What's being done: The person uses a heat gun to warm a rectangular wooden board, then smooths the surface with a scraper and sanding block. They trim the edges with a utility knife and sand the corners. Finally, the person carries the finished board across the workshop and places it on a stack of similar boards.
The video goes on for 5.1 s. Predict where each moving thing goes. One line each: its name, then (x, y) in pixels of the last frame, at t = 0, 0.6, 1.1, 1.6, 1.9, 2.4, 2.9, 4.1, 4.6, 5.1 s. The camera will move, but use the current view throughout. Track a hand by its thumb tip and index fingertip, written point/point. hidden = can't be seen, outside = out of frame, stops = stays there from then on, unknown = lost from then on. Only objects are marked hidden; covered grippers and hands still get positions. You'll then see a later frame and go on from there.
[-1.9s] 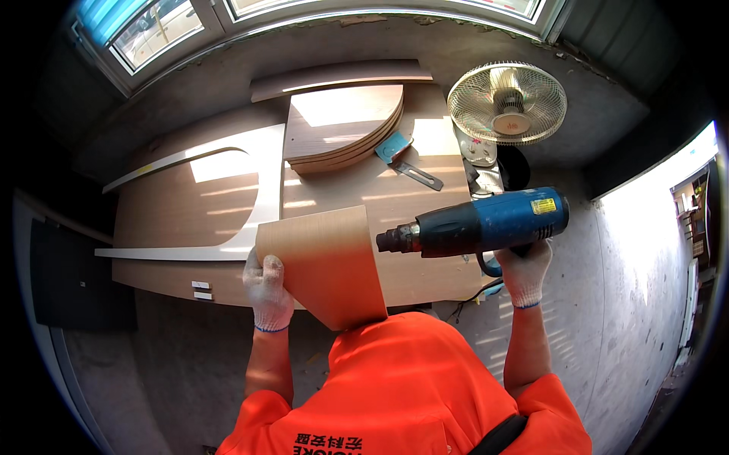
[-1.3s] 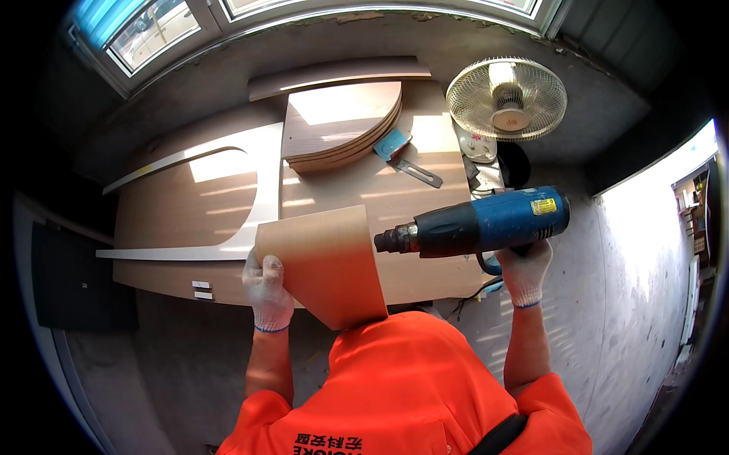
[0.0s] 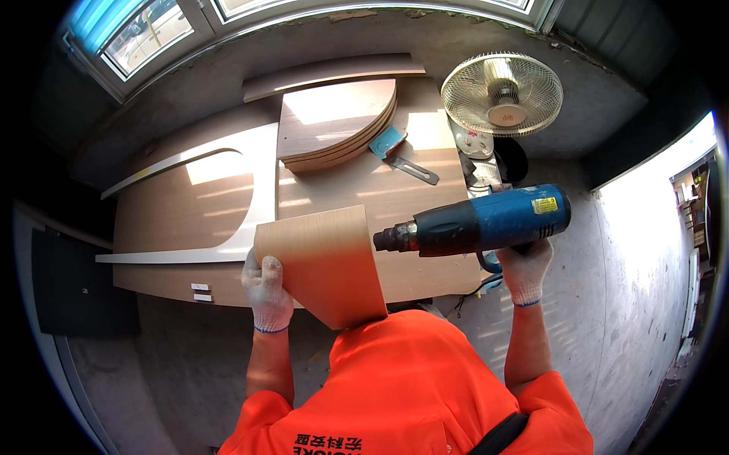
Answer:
blue heat gun: (484, 222) (488, 220) (486, 217) (521, 225) (502, 249) (496, 234) stops
rectangular wooden board with curved end: (326, 264) (327, 261) (327, 260) (342, 257) (355, 264) (388, 265) (389, 274) (386, 269) (391, 279) (394, 277)
left hand: (270, 256)/(274, 234) (271, 255)/(274, 233) (270, 254)/(274, 233) (286, 249)/(293, 231) (302, 258)/(302, 243) (334, 268)/(331, 250) (342, 274)/(336, 256) (341, 254)/(342, 242) (356, 229)/(361, 233) (387, 233)/(375, 218)
right hand: (498, 238)/(506, 229) (499, 238)/(507, 229) (499, 236)/(504, 230) (516, 255)/(518, 254) (497, 266)/(499, 270) (435, 239)/(416, 255) (433, 240)/(415, 256) (431, 245)/(410, 245) (413, 229)/(406, 228) (409, 236)/(410, 232)

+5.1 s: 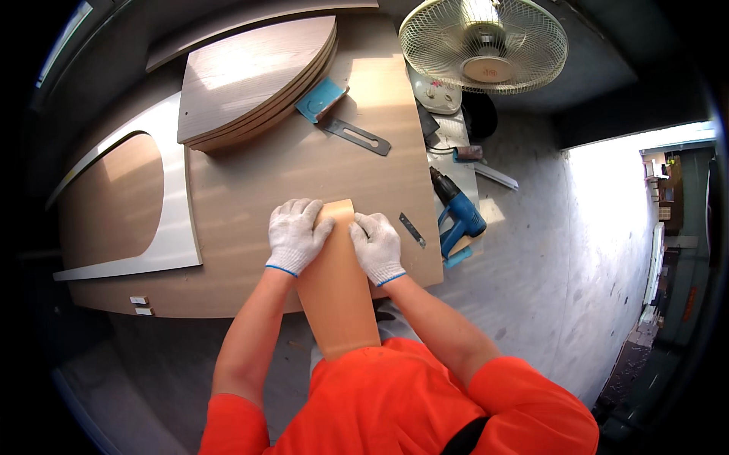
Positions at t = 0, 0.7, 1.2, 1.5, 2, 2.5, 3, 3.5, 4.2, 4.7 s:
rectangular wooden board with curved end: (337, 279) (337, 282) (336, 277) (335, 276) (336, 275) (336, 273) (335, 275) (336, 280) (357, 277) (358, 275)
small dark utility knife blade: (412, 230) (412, 230) (412, 230) (412, 230) (412, 230) (412, 230) (412, 230) (412, 230) (405, 231) (429, 222)
left hand: (325, 222)/(309, 203) (344, 234)/(324, 208) (345, 237)/(324, 209) (344, 238)/(324, 209) (342, 239)/(323, 210) (342, 237)/(323, 208) (337, 238)/(321, 210) (335, 235)/(320, 208) (379, 212)/(367, 206) (372, 210)/(362, 199)
right hand: (354, 225)/(355, 218) (355, 218)/(357, 218) (363, 223)/(360, 228) (363, 214)/(365, 225) (360, 218)/(361, 223) (360, 213)/(360, 217) (358, 213)/(361, 221) (355, 213)/(353, 217) (414, 237)/(435, 218) (432, 229)/(433, 227)

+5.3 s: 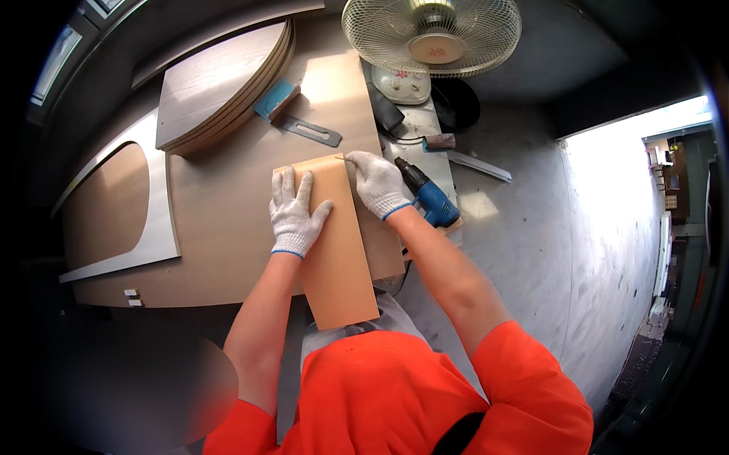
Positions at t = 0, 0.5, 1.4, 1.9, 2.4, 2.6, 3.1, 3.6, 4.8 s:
rectangular wooden board with curved end: (330, 241) (332, 243) (372, 234) (371, 231) (372, 216) (373, 210) stops
small dark utility knife blade: (347, 160) (368, 295) (394, 212) (429, 233) (389, 161) (385, 154) (383, 153) (385, 153) (387, 159)
left hand: (327, 206)/(306, 175) (325, 198)/(306, 170) (364, 190)/(347, 161) (365, 186)/(347, 155) (374, 190)/(356, 156) stops
right hand: (357, 167)/(351, 162) (376, 299)/(372, 290) (406, 220)/(401, 211) (429, 236)/(427, 234) (393, 156)/(390, 154) (392, 154)/(388, 154) (393, 149)/(388, 152) (396, 148)/(389, 152) (399, 154)/(394, 152)

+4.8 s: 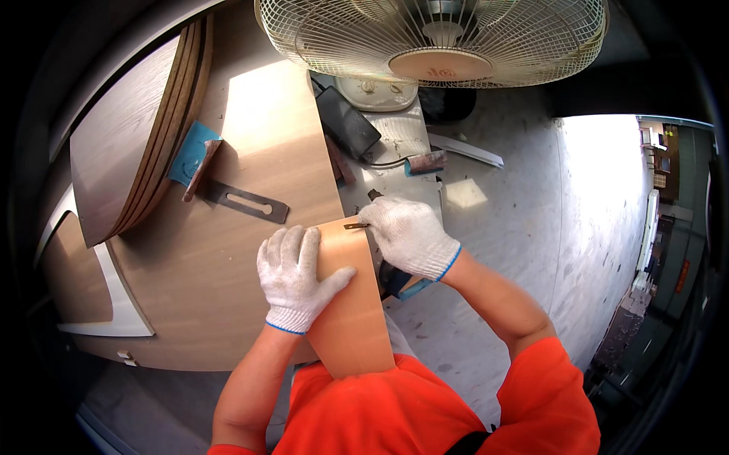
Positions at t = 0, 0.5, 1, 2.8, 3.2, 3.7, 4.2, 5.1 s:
rectangular wooden board with curved end: (343, 298) (343, 298) (345, 300) (342, 301) (343, 306) (326, 306) (303, 293) (343, 286)
small dark utility knife blade: (358, 225) (355, 216) (360, 218) (362, 211) (398, 330) (395, 315) (410, 251) (388, 254)
left hand: (343, 270)/(315, 232) (343, 270)/(315, 230) (342, 270)/(313, 232) (341, 266)/(314, 229) (341, 263)/(313, 227) (350, 280)/(312, 266) (296, 261)/(269, 261) (298, 267)/(294, 266)
right hand: (374, 222)/(367, 217) (372, 220)/(365, 213) (375, 228)/(366, 217) (371, 216)/(366, 206) (396, 338)/(395, 333) (397, 323)/(396, 322) (414, 258)/(412, 248) (388, 259)/(385, 252)

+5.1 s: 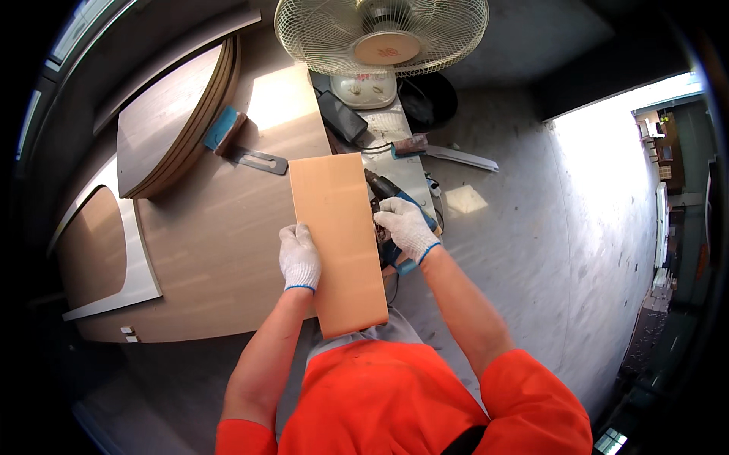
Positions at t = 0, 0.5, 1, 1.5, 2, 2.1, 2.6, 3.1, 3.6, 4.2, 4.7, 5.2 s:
rectangular wooden board with curved end: (339, 245) (343, 241) (345, 245) (346, 249) (347, 250) (348, 250) (349, 252) (346, 251) (346, 253) (346, 252) (341, 255) (335, 305)
small dark utility knife blade: (377, 213) (370, 162) (358, 152) (350, 157) (350, 167) (350, 169) (350, 180) (355, 189) (360, 199) (380, 274) (399, 325) (414, 354)
left hand: (299, 222)/(297, 229) (339, 222)/(330, 191) (351, 233)/(336, 199) (346, 233)/(330, 197) (345, 231)/(329, 196) (346, 231)/(330, 195) (345, 228)/(328, 194) (341, 226)/(326, 192) (340, 227)/(325, 192) (336, 222)/(322, 189) (336, 226)/(320, 193) (355, 357)/(361, 339)
right hand: (377, 215)/(375, 214) (375, 165)/(373, 159) (362, 158)/(358, 151) (358, 161)/(351, 157) (377, 199)/(373, 193) (363, 164)/(358, 159) (358, 181)/(356, 177) (414, 302)/(408, 296) (371, 206)/(364, 199) (391, 282)/(391, 274) (394, 324)/(396, 324) (410, 348)/(407, 346)

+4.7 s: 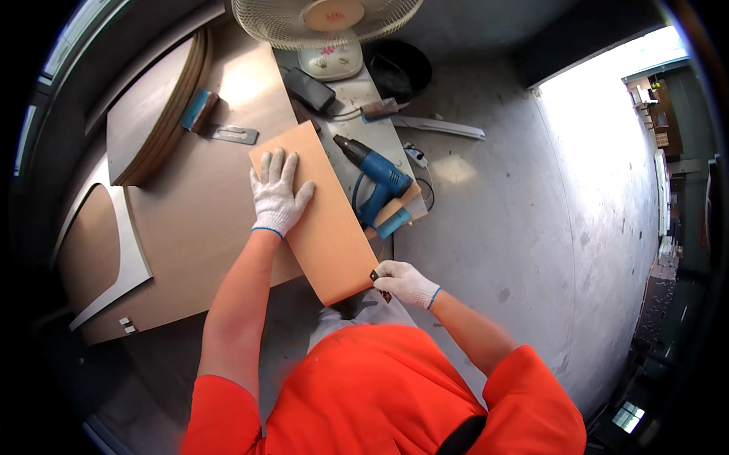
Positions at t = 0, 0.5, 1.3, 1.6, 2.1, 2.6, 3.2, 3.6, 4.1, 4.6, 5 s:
rectangular wooden board with curved end: (316, 216) (284, 238) (287, 254) (285, 250) (283, 246) (287, 245) (291, 239) (272, 206) (263, 219) (264, 278) (267, 275)
small dark utility knife blade: (380, 286) (374, 295) (349, 339) (340, 289) (341, 340) (345, 334) (351, 326) (358, 196) (317, 175) (216, 163) (251, 133)
left hand: (307, 187)/(290, 157) (314, 302)/(313, 276) (297, 322)/(311, 278) (292, 318)/(308, 272) (291, 311)/(304, 272) (287, 309)/(303, 264) (275, 291)/(290, 225) (322, 216)/(309, 94) (270, 102)/(279, 123) (202, 159)/(235, 191) (202, 156)/(239, 187)
right hand: (375, 285)/(377, 285) (366, 285)/(365, 286) (373, 331)/(363, 328) (368, 301)/(358, 291) (367, 329)/(356, 321) (388, 310)/(379, 308) (375, 326)/(370, 314) (361, 194)/(353, 181) (327, 149)/(306, 155) (240, 175)/(223, 149) (256, 163)/(251, 141)

